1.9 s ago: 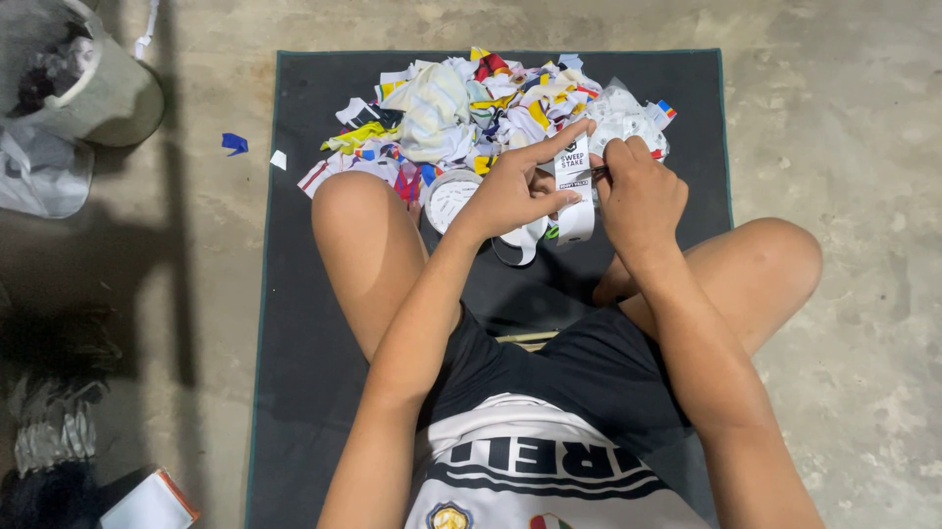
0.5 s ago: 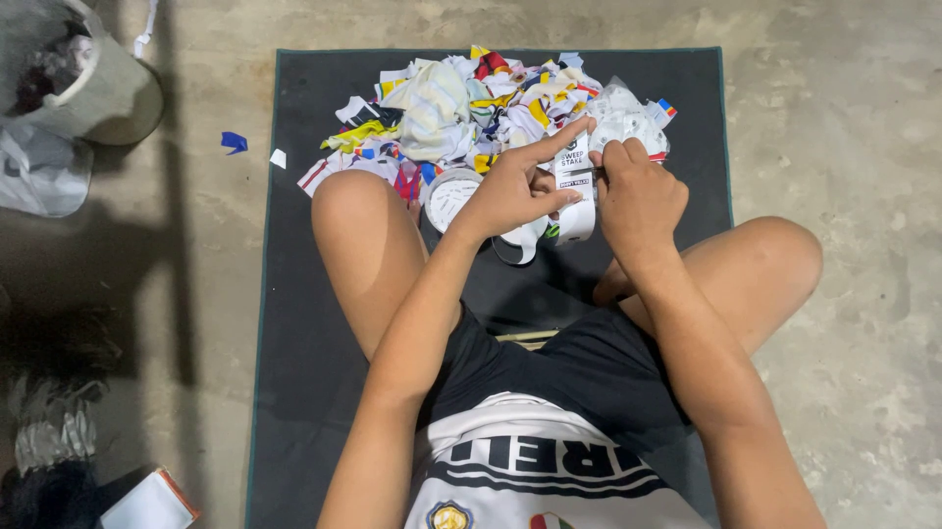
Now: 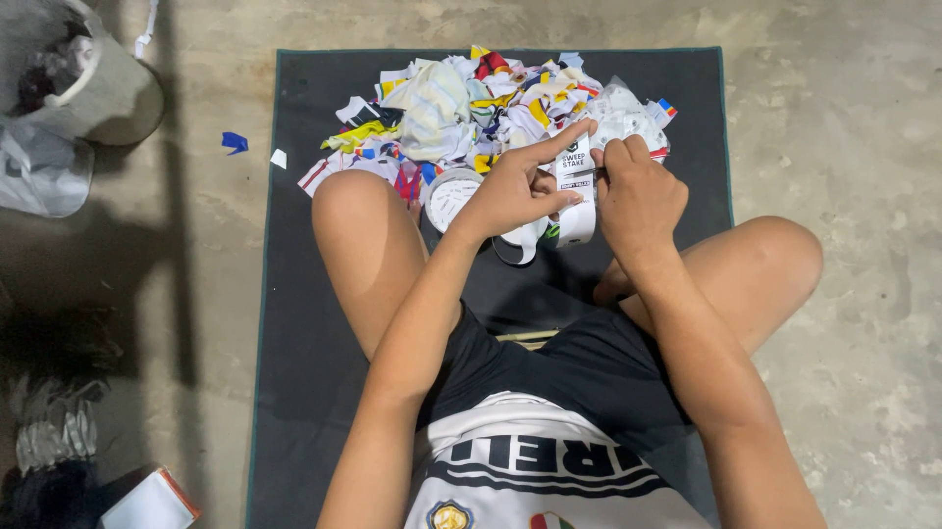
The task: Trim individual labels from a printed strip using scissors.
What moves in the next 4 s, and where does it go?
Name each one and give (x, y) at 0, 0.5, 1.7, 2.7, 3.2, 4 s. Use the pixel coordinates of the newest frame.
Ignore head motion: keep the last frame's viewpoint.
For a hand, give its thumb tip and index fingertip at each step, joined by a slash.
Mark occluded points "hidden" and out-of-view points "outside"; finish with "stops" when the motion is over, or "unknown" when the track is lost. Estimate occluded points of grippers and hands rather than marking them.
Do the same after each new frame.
red-handled thread scissors: (596, 172) (596, 171) (593, 175) (638, 146) (694, 134) (691, 137)
white printed label strip: (574, 160) (574, 160) (575, 159) (588, 153) (608, 137) (608, 139)
white printed label piece: (575, 209) (577, 210) (575, 211) (574, 209) (509, 150) (449, 204)
left hand: (580, 197)/(592, 116) (579, 198)/(591, 117) (577, 200)/(591, 119) (573, 200)/(592, 136) (514, 166)/(510, 124) (443, 194)/(444, 195)
right hand: (594, 150)/(612, 168) (593, 152)/(612, 170) (595, 167)/(606, 174) (588, 152)/(589, 160) (658, 110)/(655, 127) (646, 114)/(646, 129)

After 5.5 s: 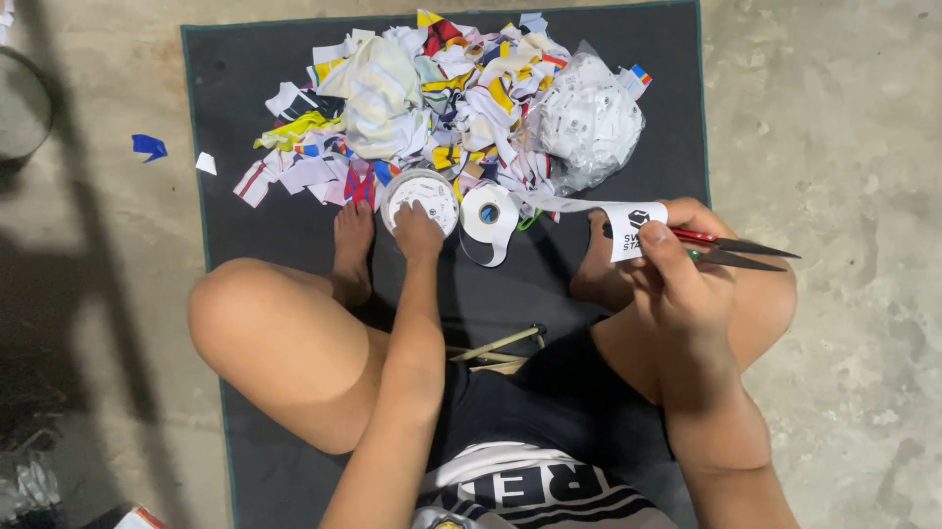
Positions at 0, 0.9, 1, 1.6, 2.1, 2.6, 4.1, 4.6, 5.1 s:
red-handled thread scissors: (721, 250) (683, 220) (680, 221) (614, 240) (592, 276) (627, 235) (598, 251) stops
white printed label strip: (618, 223) (598, 211) (598, 213) (568, 219) (532, 235) (536, 254) (574, 275) stops
white printed label piece: hidden hidden hidden hidden (542, 282) (542, 291) (563, 330) stops
left hand: (429, 220)/(415, 202) (470, 193)/(458, 164) (502, 161)/(483, 126) (553, 222)/(542, 157) (531, 237)/(526, 178) (531, 267)/(526, 204) (563, 305)/(589, 231) stops
right hand: (649, 234)/(644, 237) (607, 201)/(608, 208) (610, 203)/(612, 213) (567, 237)/(571, 240) (546, 287)/(549, 283) (600, 236)/(589, 234) (595, 227)/(619, 267) (593, 233)/(613, 269) (595, 234)/(610, 268)

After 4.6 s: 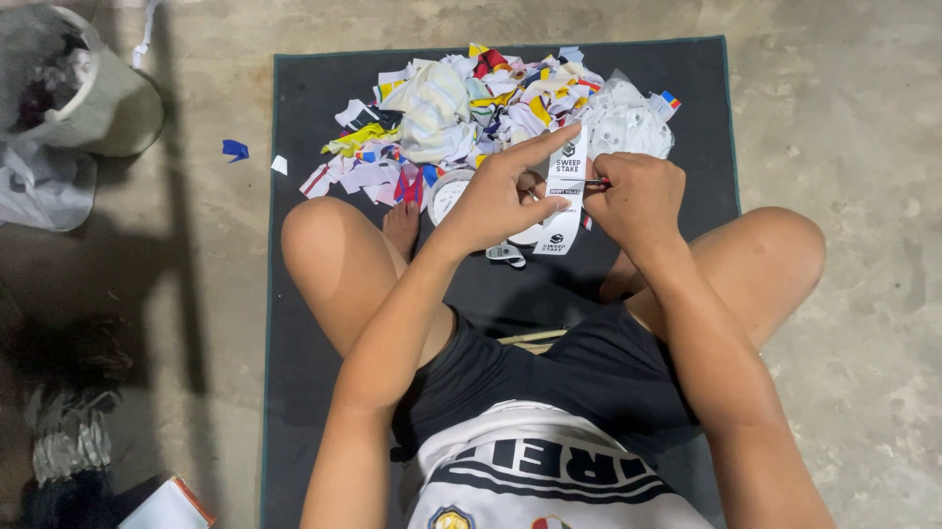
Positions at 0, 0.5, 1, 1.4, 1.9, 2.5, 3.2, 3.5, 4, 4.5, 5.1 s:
red-handled thread scissors: (592, 182) (592, 183) (590, 182) (590, 182) (590, 184) (587, 185) (585, 186) (587, 187) (678, 130) (683, 121) (778, 115)
white printed label strip: (567, 170) (567, 170) (566, 171) (567, 171) (566, 171) (568, 167) (569, 168) (569, 168) (567, 153) (594, 140) (652, 123)
white printed label piece: (558, 222) (558, 223) (558, 225) (556, 225) (557, 225) (559, 226) (559, 228) (559, 229) (558, 220) (547, 195) (466, 234)
left hand: (559, 203)/(576, 128) (560, 204)/(576, 129) (559, 204)/(575, 129) (557, 205)/(575, 131) (557, 205)/(574, 131) (560, 207)/(577, 133) (561, 207)/(578, 137) (560, 208)/(578, 136) (558, 202)/(572, 119) (550, 181)/(564, 109) (453, 224)/(450, 217)
right hand: (591, 164)/(608, 195) (594, 165)/(606, 195) (594, 166)/(605, 193) (595, 168)/(604, 193) (589, 164)/(603, 193) (596, 175)/(603, 194) (593, 174)/(595, 196) (590, 174)/(594, 196) (634, 119)/(644, 157) (620, 122)/(631, 139) (711, 101)/(718, 125)

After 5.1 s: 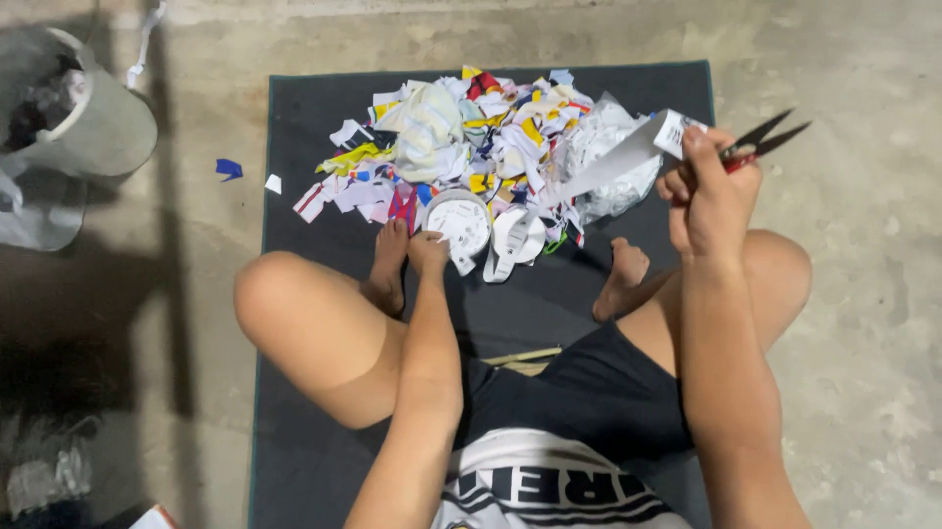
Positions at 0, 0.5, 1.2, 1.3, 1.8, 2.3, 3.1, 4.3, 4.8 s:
red-handled thread scissors: (755, 144) (735, 152) (619, 169) (608, 179) (588, 206) (574, 220) (576, 196) (572, 201) (572, 206)
white printed label strip: (636, 150) (621, 166) (564, 186) (552, 190) (531, 194) (515, 196) (535, 200) (548, 194) (547, 195)
white printed label piece: hidden hidden hidden hidden hidden (526, 226) (540, 237) (550, 244) (549, 245)
left hand: (445, 243)/(442, 236) (440, 220)/(416, 205) (540, 191)/(551, 147) (527, 183)/(549, 142) (527, 186)/(528, 140) (521, 185)/(508, 132) (552, 219)/(545, 151) (558, 225)/(556, 157) (557, 227)/(555, 158)
right hand: (692, 130)/(699, 153) (670, 143)/(678, 162) (568, 186)/(579, 194) (560, 196)/(568, 203) (544, 221)/(548, 217) (545, 241)/(545, 236) (570, 213)/(570, 202) (575, 201)/(581, 202) (573, 201)/(580, 205)

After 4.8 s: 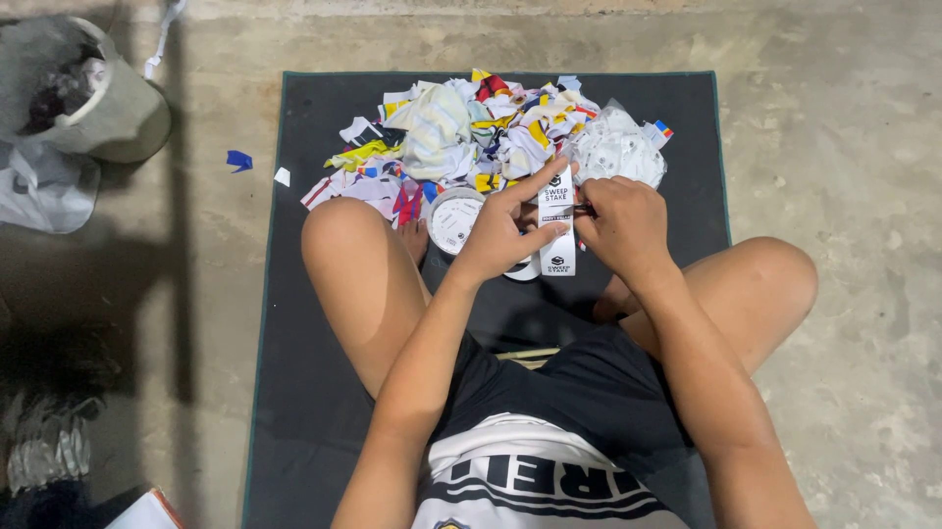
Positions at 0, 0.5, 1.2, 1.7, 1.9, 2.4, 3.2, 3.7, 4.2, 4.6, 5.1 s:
red-handled thread scissors: (580, 209) (577, 206) (575, 206) (574, 208) (574, 207) (574, 207) (573, 209) (584, 194) (620, 168) (731, 138) (753, 146)
white printed label strip: (556, 195) (555, 194) (555, 195) (555, 195) (555, 194) (555, 195) (557, 191) (551, 184) (560, 177) (618, 158) (649, 160)
white printed label piece: (556, 245) (556, 245) (557, 246) (556, 246) (556, 245) (557, 246) (558, 247) (553, 243) (552, 241) (512, 175) (458, 214)
left hand: (565, 228)/(565, 159) (563, 228)/(563, 158) (565, 228)/(563, 157) (563, 229)/(560, 160) (562, 230)/(559, 160) (564, 230)/(563, 159) (567, 231)/(564, 162) (562, 226)/(558, 150) (561, 227)/(569, 157) (518, 178)/(488, 129) (457, 210)/(449, 193)
right hand: (581, 204)/(588, 208) (580, 204)/(589, 210) (577, 202)/(589, 210) (577, 203)/(587, 209) (577, 203)/(586, 209) (575, 202)/(586, 210) (571, 207)/(582, 212) (580, 193)/(596, 204) (577, 184)/(580, 187) (677, 135)/(683, 139) (694, 136)/(700, 138)

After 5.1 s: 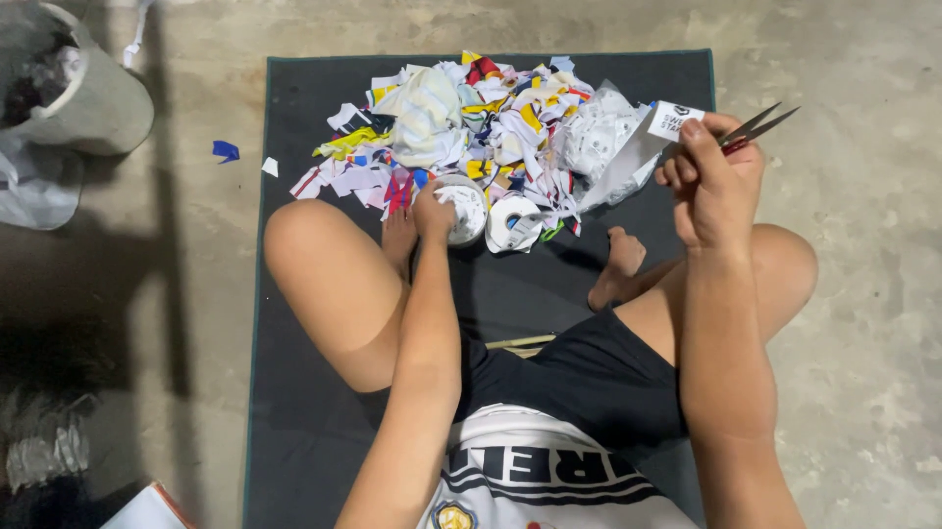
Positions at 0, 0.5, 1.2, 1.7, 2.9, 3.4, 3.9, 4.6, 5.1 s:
red-handled thread scissors: (751, 131) (728, 138) (756, 143) (738, 130) (586, 172) (576, 188) (572, 193) (645, 152) (645, 152)
white printed label strip: (643, 147) (620, 153) (646, 150) (595, 189) (523, 139) (508, 149) (512, 152) (590, 141) (589, 144)
left hand: (450, 199)/(442, 182) (457, 194)/(429, 190) (569, 264)/(567, 255) (607, 202)/(610, 208) (529, 123)/(499, 73) (503, 118)/(496, 66) (525, 147)/(534, 95) (571, 197)/(587, 150) (563, 207)/(580, 163)
right hand: (690, 121)/(696, 123) (664, 132)/(665, 132) (693, 125)/(695, 121) (678, 120)/(678, 104) (545, 184)/(555, 185) (535, 206)/(543, 201) (539, 201)/(537, 182) (595, 152)/(597, 147) (595, 154)/(600, 147)

